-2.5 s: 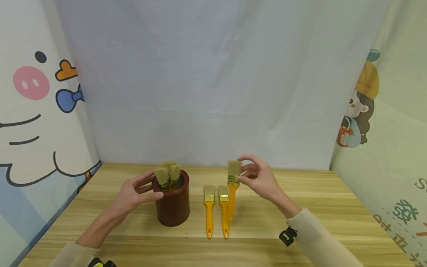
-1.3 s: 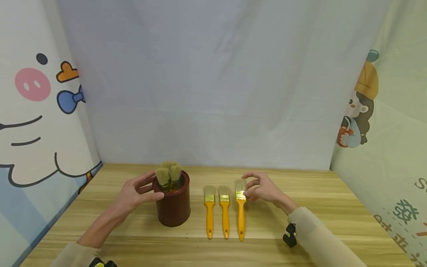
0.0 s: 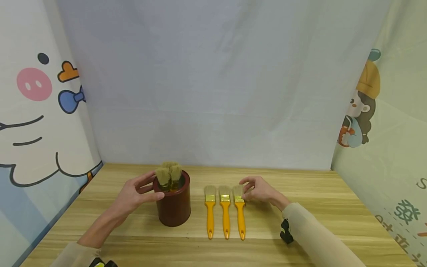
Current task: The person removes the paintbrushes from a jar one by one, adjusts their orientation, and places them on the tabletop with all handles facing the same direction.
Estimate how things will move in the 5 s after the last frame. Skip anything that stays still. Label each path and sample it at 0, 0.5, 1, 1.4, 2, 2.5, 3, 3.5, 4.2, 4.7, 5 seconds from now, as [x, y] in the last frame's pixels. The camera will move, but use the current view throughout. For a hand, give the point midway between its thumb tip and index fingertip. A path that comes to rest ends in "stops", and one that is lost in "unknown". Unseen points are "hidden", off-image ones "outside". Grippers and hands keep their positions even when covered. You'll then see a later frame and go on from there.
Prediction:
wide yellow-handled paintbrush: [240, 211] [240, 212] [241, 211] [239, 229] stops
right hand: [236, 188] [237, 188] [236, 188] [237, 187] [219, 176] [197, 175] [183, 172] [178, 174] [171, 172] [175, 170] [176, 166]

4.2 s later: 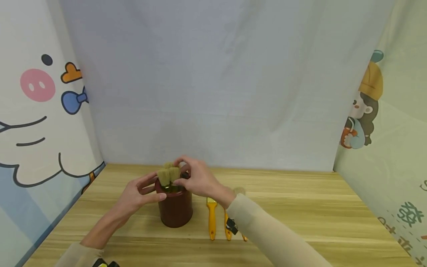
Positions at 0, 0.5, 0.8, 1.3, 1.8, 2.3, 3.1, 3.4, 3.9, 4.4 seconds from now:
narrow yellow-handled paintbrush: [175, 183] [177, 182] [180, 179] [182, 177] [183, 171] [184, 161] [209, 162] [218, 174] [233, 188] [249, 196]
right hand: [173, 173] [176, 171] [178, 167] [180, 160] [181, 153] [185, 140] [208, 142] [217, 153] [230, 165] [245, 172]

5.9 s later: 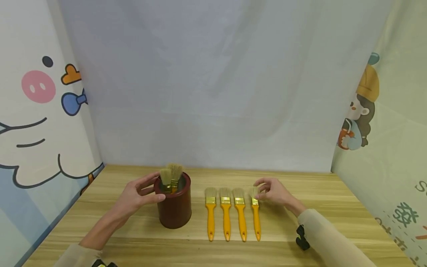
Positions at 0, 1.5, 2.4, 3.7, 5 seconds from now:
narrow yellow-handled paintbrush: [256, 213] [255, 213] [251, 204] stops
right hand: [249, 189] [247, 190] [238, 182] [173, 178] [162, 178]

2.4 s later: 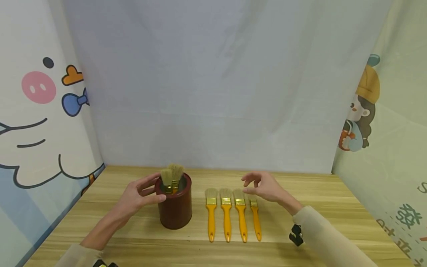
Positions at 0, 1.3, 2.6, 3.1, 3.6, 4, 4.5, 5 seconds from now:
narrow yellow-handled paintbrush: [167, 185] [167, 185] [163, 184] [163, 183] [165, 182] [170, 183] [176, 176] [183, 162]
right hand: [239, 183] [174, 179] [162, 179] [162, 179] [164, 177] [168, 171] [175, 157] [184, 141]

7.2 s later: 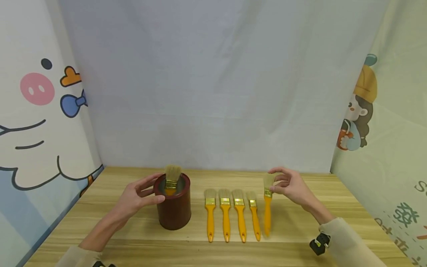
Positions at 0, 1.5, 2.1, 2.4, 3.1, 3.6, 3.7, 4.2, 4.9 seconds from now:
narrow yellow-handled paintbrush: [268, 202] [266, 213] [267, 214] [267, 214] [262, 203] stops
right hand: [263, 178] [259, 191] [258, 192] [258, 191] [251, 181] [221, 181] [215, 180] [195, 176] [178, 170]

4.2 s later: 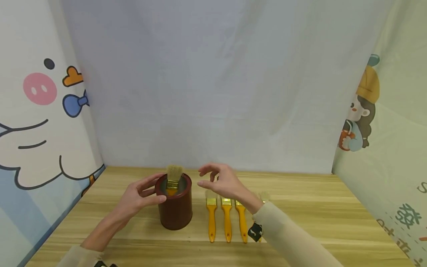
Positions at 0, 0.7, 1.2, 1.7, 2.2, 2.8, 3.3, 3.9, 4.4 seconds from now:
wide yellow-handled paintbrush: [173, 184] [173, 184] [173, 184] [168, 185] [170, 186] [168, 185] [168, 186] [171, 182] [174, 174]
right hand: [196, 176] [180, 170] [177, 171] [172, 172] [171, 170] [166, 175] [167, 175] [170, 167] [174, 154]

